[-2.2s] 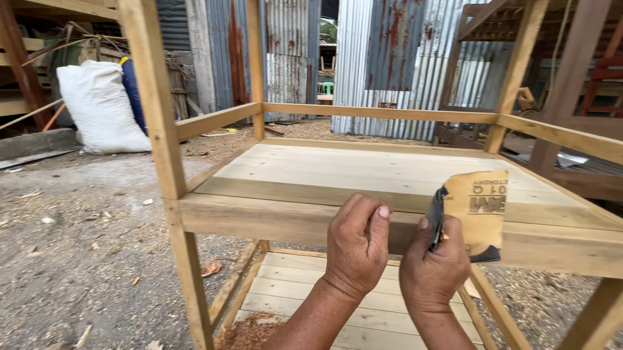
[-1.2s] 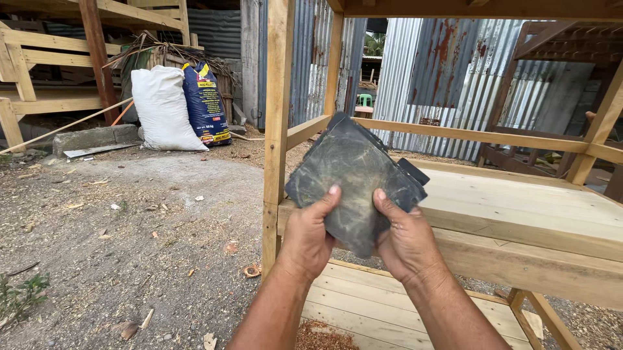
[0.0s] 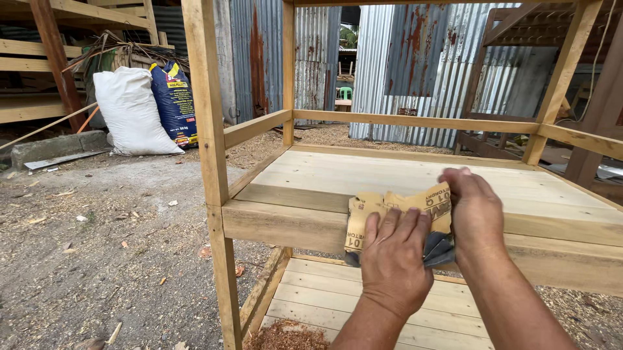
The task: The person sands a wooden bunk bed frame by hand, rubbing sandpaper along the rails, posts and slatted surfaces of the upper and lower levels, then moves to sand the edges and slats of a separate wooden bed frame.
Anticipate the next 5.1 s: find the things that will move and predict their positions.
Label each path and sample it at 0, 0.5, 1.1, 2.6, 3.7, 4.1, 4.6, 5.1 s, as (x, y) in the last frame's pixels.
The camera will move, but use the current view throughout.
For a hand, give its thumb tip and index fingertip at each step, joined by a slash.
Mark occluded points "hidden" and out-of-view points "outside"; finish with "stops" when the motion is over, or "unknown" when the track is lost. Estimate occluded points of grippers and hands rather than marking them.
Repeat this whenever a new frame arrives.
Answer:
tan and black sandpaper sheet: (399, 224) (363, 207) (351, 196) (386, 210) (415, 220) (338, 210) (263, 208) (324, 226)
left hand: (417, 249)/(422, 214) (390, 221)/(385, 222) (392, 202)/(380, 202) (424, 225)/(409, 224) (435, 247)/(435, 235) (373, 219)/(360, 191) (303, 206)/(291, 182) (346, 242)/(343, 212)
right hand: (464, 168)/(444, 171) (490, 159)/(465, 155) (499, 166)/(465, 176) (488, 177)/(470, 194) (491, 175)/(469, 193) (475, 175)/(456, 192) (476, 173)/(451, 192) (471, 177)/(455, 193)

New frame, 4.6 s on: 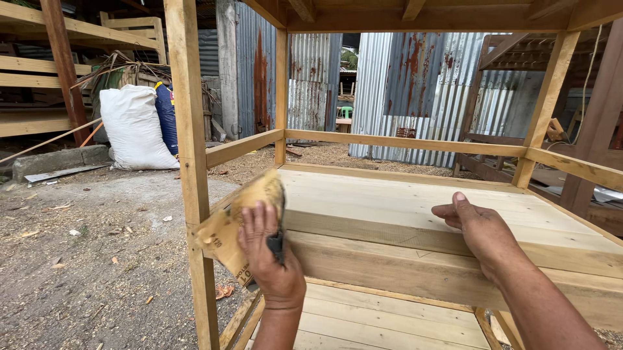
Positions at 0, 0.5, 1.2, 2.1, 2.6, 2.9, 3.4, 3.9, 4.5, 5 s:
tan and black sandpaper sheet: (243, 228) (306, 248) (214, 240) (261, 239) (306, 256) (203, 247) (187, 237) (191, 233) (211, 241) (207, 239)
left hand: (284, 226)/(272, 202) (329, 265)/(324, 234) (248, 243)/(240, 243) (288, 255)/(288, 248) (320, 276)/(323, 261) (236, 247)/(234, 250) (221, 239)/(219, 241) (231, 237)/(229, 238) (249, 243)/(245, 246) (236, 244)/(232, 246)
right hand: (461, 196)/(438, 214) (456, 200)/(442, 216) (452, 205)/(441, 220) (444, 214)/(443, 224) (442, 216)/(450, 220) (441, 217)/(450, 221) (441, 218)/(451, 221) (396, 224)/(396, 218) (382, 223)/(380, 215) (384, 223)/(383, 214)

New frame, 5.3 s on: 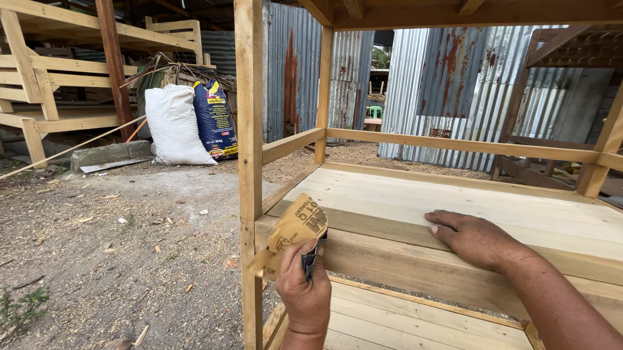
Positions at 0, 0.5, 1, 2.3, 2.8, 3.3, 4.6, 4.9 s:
tan and black sandpaper sheet: (290, 236) (310, 241) (277, 233) (286, 234) (283, 225) (255, 229) (444, 276) (541, 292)
left hand: (319, 249)/(316, 241) (330, 255)/(329, 245) (306, 242)/(305, 239) (309, 250)/(305, 238) (308, 236)/(308, 239) (284, 236)/(282, 234) (459, 309)/(476, 284) (552, 317)/(573, 307)
right hand: (434, 227)/(429, 219) (433, 228)/(428, 220) (432, 228)/(428, 220) (435, 228)/(431, 220) (436, 228)/(430, 220) (433, 229)/(424, 219) (620, 252)/(600, 240) (622, 254)/(601, 243)

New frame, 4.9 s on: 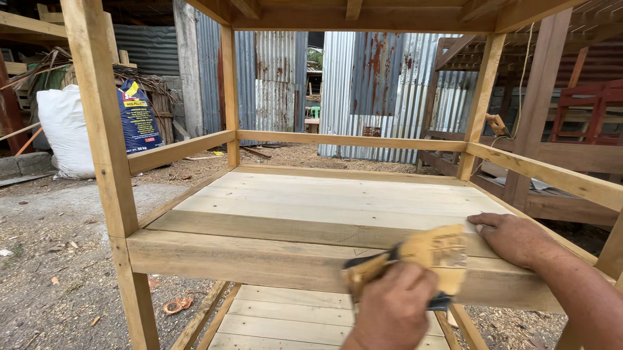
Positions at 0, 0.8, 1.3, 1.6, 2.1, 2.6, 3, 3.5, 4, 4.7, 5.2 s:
tan and black sandpaper sheet: (411, 267) (318, 255) (351, 259) (414, 264) (386, 264) (346, 262) (370, 262) (392, 261) (421, 264) (393, 265) (478, 264)
left hand: (419, 288)/(432, 276) (339, 280)/(347, 260) (361, 289)/(378, 269) (425, 291)/(439, 280) (396, 299)/(413, 282) (367, 285)/(374, 270) (376, 289)/(396, 270) (402, 280)/(419, 272) (426, 289)/(441, 278) (398, 289)/(419, 278) (493, 295)/(499, 290)
right hand: (482, 226)/(470, 219) (478, 226)/(471, 219) (476, 227)/(468, 219) (473, 229)/(468, 221) (475, 228)/(468, 220) (473, 228)/(469, 222) (476, 228)/(471, 221) (476, 227)/(471, 224) (475, 228)/(468, 221) (483, 228)/(473, 224) (531, 195)/(498, 200)

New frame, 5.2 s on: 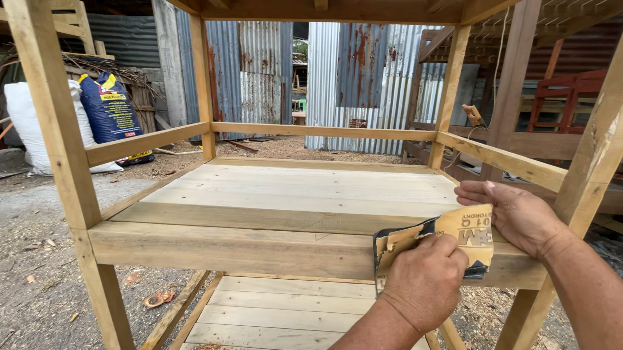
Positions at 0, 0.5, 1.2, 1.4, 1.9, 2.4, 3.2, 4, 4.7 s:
tan and black sandpaper sheet: (436, 245) (466, 237) (434, 257) (434, 253) (260, 219) (358, 207) (411, 204) (344, 196) (321, 196)
left hand: (449, 274)/(454, 269) (498, 267)/(496, 262) (446, 286)/(449, 280) (450, 279)/(453, 276) (301, 217)/(298, 216) (355, 226)/(359, 219) (296, 178)/(301, 181) (290, 173)/(293, 175) (294, 169)/(294, 174)
right hand: (490, 180)/(462, 186) (499, 174)/(463, 184) (511, 165)/(458, 182) (509, 164)/(457, 182) (482, 179)/(455, 190) (367, 230)/(367, 208) (383, 210)/(410, 222) (325, 204)/(341, 199) (297, 211)/(305, 208)

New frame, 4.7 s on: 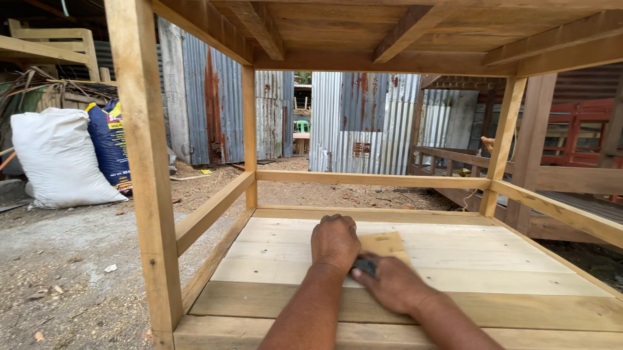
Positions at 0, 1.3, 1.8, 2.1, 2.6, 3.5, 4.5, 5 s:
tan and black sandpaper sheet: (382, 253) (428, 278) (590, 300) (541, 305) (520, 333) outside outside outside
left hand: (355, 226)/(354, 230) (373, 246)/(355, 231) (410, 252)/(392, 238) (422, 258)/(408, 245) (452, 268)/(429, 245) (451, 260)/(432, 246) stops
right hand: (359, 272)/(362, 264) (414, 299)/(409, 287) (545, 309)/(545, 305) (540, 332)/(539, 315) outside/(500, 336) outside outside outside

